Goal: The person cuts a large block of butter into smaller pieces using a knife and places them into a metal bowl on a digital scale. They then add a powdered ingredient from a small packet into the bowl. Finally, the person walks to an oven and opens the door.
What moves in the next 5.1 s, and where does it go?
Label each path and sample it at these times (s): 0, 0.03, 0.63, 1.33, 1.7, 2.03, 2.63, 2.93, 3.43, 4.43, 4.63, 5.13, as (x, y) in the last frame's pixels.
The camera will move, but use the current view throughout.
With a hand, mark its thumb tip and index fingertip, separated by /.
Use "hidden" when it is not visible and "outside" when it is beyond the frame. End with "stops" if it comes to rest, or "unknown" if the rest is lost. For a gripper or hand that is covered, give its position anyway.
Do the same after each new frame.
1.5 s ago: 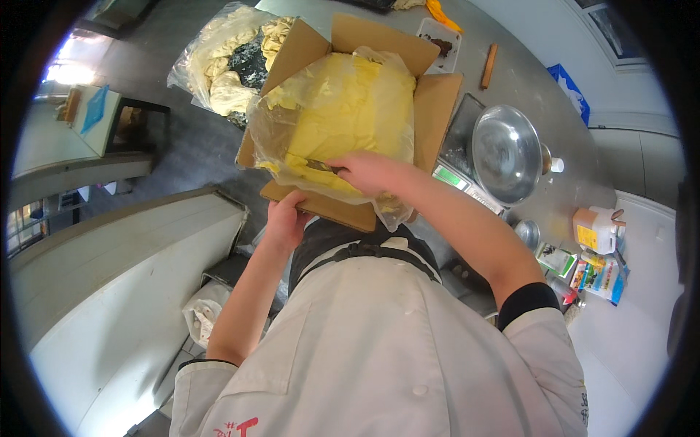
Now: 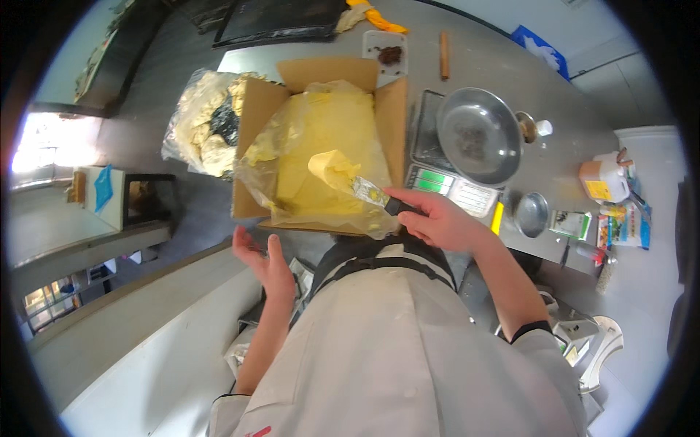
black-handled spatula knife: (370, 193) (379, 191) (487, 194) (528, 210) (531, 161) (393, 135) (315, 193) (326, 202) (323, 210) (512, 181) (536, 196) (546, 179)
fan-shaped butter piece: (334, 169) (344, 168) (458, 141) (469, 119) stops
leaf-shaped butter piece: hidden hidden hidden hidden hidden hidden hidden hidden (304, 207) (429, 116) (461, 125) (477, 152)
tiny butter scrap: hidden hidden hidden (507, 169) (506, 118) (346, 108) hidden hidden hidden (460, 133) (467, 127) (482, 113)
left hand: (280, 235)/(255, 221) (283, 232)/(249, 216) (481, 167)/(473, 123) (439, 144)/(437, 124) (325, 192)/(317, 180) (305, 241)/(303, 226) (302, 238)/(302, 235) (304, 238)/(306, 226) (303, 242)/(306, 228) (454, 139)/(440, 117) (463, 145)/(465, 113) (338, 177)/(335, 154)
right hand: (399, 218)/(382, 195) (411, 220)/(394, 195) (495, 230)/(494, 199) (529, 246)/(531, 224) (538, 210)/(538, 183) (439, 164)/(422, 141) (333, 190)/(324, 187) (340, 203)/(332, 200) (340, 213)/(331, 205) (513, 234)/(521, 209) (535, 238)/(542, 218) (548, 223)/(552, 203)

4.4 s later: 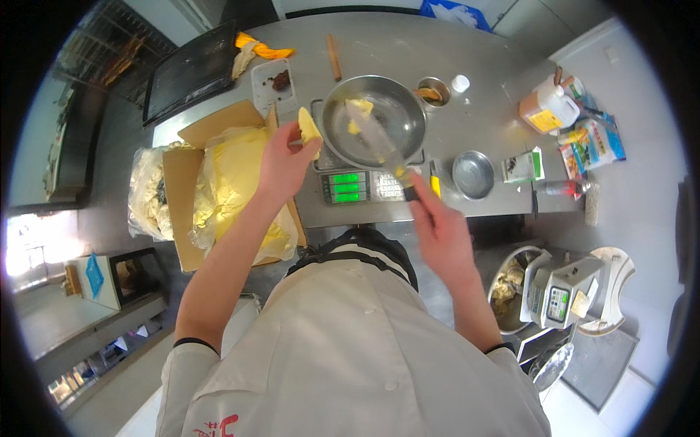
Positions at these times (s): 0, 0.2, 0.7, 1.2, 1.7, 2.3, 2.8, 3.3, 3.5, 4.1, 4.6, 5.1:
black-handled spatula knife: (388, 153) (437, 155) (442, 132) (245, 168) (247, 229) (272, 237) (254, 246) (258, 218) (263, 206) (407, 155) (441, 144) (394, 121)
leaf-shaped butter piece: (308, 128) (351, 120) (379, 137) stops
oblong butter slice: hidden hidden hidden hidden hidden hidden (240, 249) (241, 215) (232, 202) (320, 149) (357, 147) (357, 147)
tiny butter scrap: (353, 128) (359, 119) (371, 97) stops
left hand: (322, 140)/(309, 125) (347, 139)/(340, 108) (243, 216)/(234, 199) (264, 285)/(258, 264) (261, 277)/(264, 262) (263, 275)/(265, 263) (264, 279)/(264, 265) (241, 254)/(235, 244) (231, 207)/(236, 202) (320, 152)/(321, 145) (335, 133)/(330, 118) (273, 264)/(262, 238)
right hand: (412, 207)/(412, 176) (453, 198)/(455, 174) (463, 177)/(461, 153) (291, 173)/(269, 156) (263, 213)/(255, 218) (281, 233)/(279, 234) (267, 243)/(261, 242) (298, 233)/(274, 214) (317, 231)/(287, 212) (422, 203)/(422, 177) (452, 185)/(451, 165) (423, 163)/(416, 140)

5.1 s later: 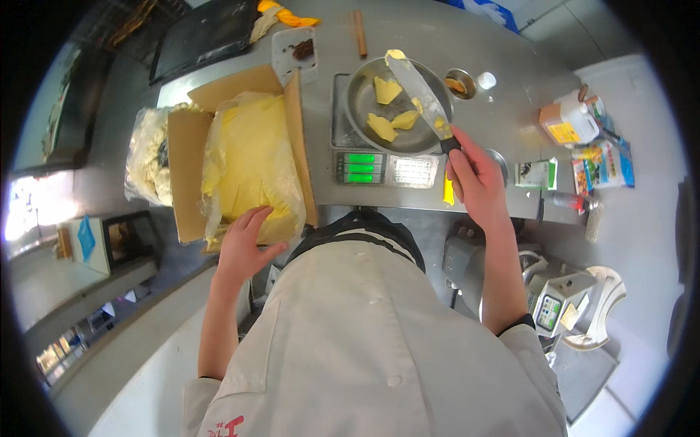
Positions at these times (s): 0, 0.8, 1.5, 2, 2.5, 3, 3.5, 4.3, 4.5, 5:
black-handled spatula knife: (430, 109) (272, 202) (285, 213) (273, 213) (276, 191) (396, 136) (466, 148) (434, 104) (411, 96) (328, 124)
thin butter slice: hidden hidden hidden (243, 225) (238, 187) (303, 123) (377, 124) stops
left hand: (278, 240)/(270, 211) (284, 252)/(286, 232) (288, 252)/(284, 233) (287, 256)/(283, 236) (240, 214)/(238, 201) (321, 138)/(309, 119) (358, 127)/(360, 109) (267, 229)/(262, 216) (268, 233)/(263, 219) (269, 260)/(265, 242)
right hand: (453, 157)/(448, 132) (294, 196)/(288, 193) (298, 211)/(298, 213) (290, 209)/(285, 209) (318, 210)/(300, 188) (419, 195)/(418, 166) (472, 190)/(473, 168) (453, 149)/(452, 124) (438, 139)/(434, 114) (372, 148)/(358, 129)

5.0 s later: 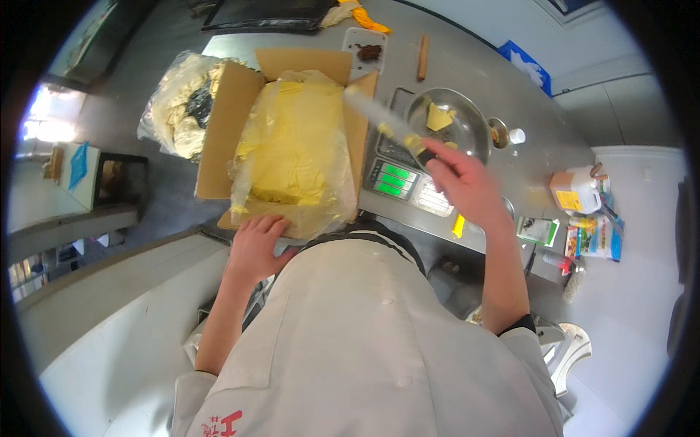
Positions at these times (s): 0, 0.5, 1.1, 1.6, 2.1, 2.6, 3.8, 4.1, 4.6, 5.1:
black-handled spatula knife: (399, 131) (312, 188) (316, 199) (319, 196) (350, 190) (494, 194) (306, 180) (300, 174) (299, 175) (305, 190)
small butter shaving: hidden hidden hidden (276, 198) (293, 165) hidden hidden hidden hidden hidden
left hand: (285, 242)/(287, 223) (288, 236)/(292, 226) (294, 232)/(296, 221) (284, 240)/(288, 225) (309, 174)/(289, 142) (408, 155)/(437, 142) (283, 238)/(297, 221) (287, 234)/(298, 219) (290, 231)/(300, 218) (291, 237)/(297, 219)
right hand: (433, 166)/(423, 145) (338, 180)/(334, 179) (332, 200)/(332, 201) (343, 193)/(332, 195) (391, 212)/(377, 196) (505, 232)/(501, 213) (331, 181)/(325, 176) (318, 171)/(319, 170) (316, 174)/(313, 175) (323, 195)/(317, 192)

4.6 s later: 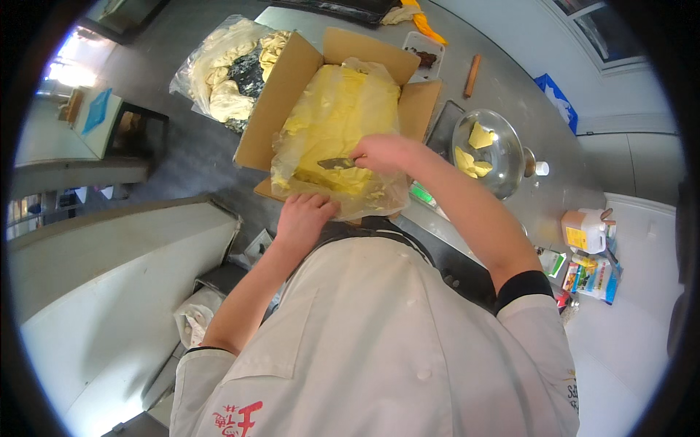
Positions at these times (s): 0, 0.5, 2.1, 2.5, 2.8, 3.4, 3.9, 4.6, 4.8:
black-handled spatula knife: (341, 163) (343, 179) (457, 195) (500, 216) (504, 216) (506, 199) (500, 188) (499, 190) (503, 197)
small butter lump: hidden hidden (412, 132) (465, 155) hidden hidden hidden hidden hidden
left hand: (323, 217)/(334, 206) (323, 223)/(332, 207) (409, 140)/(405, 130) (461, 155)/(459, 150) (452, 147)/(454, 142) (466, 150)/(461, 139) (458, 158)/(453, 147) (393, 181)/(392, 171) (440, 179)/(438, 168)
right hand: (359, 166)/(354, 166) (361, 187)/(354, 183) (463, 230)/(463, 211) (497, 250)/(497, 235) (502, 248)/(502, 235) (508, 229)/(505, 216) (502, 227)/(499, 210) (504, 217)/(508, 202) (506, 222)/(509, 209)

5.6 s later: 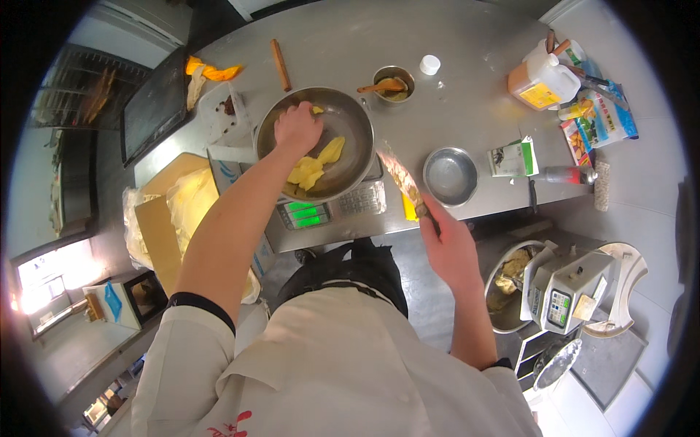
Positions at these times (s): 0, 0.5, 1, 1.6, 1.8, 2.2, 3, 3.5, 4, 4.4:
black-handled spatula knife: (409, 188) (420, 194) (421, 185) (277, 169) (216, 232) (221, 262) (230, 305) hidden hidden hidden
tiny butter scrap: (317, 109) (338, 118) (272, 139) hidden hidden hidden hidden hidden hidden hidden
left hand: (318, 120)/(308, 110) (328, 124)/(328, 114) (271, 148)/(265, 133) (226, 288)/(227, 283) (235, 297)/(237, 295) (238, 304)/(238, 301) (223, 310)/(223, 299) (324, 303)/(339, 289) (353, 291)/(364, 275) (351, 288)/(360, 270)
right hand: (426, 221)/(425, 200) (435, 233)/(435, 211) (437, 226)/(439, 204) (325, 194)/(304, 167) (257, 228)/(227, 211) (229, 277)/(230, 273) (371, 286)/(384, 267) (524, 293)/(544, 292) (526, 298)/(538, 288) (432, 328)/(435, 320)

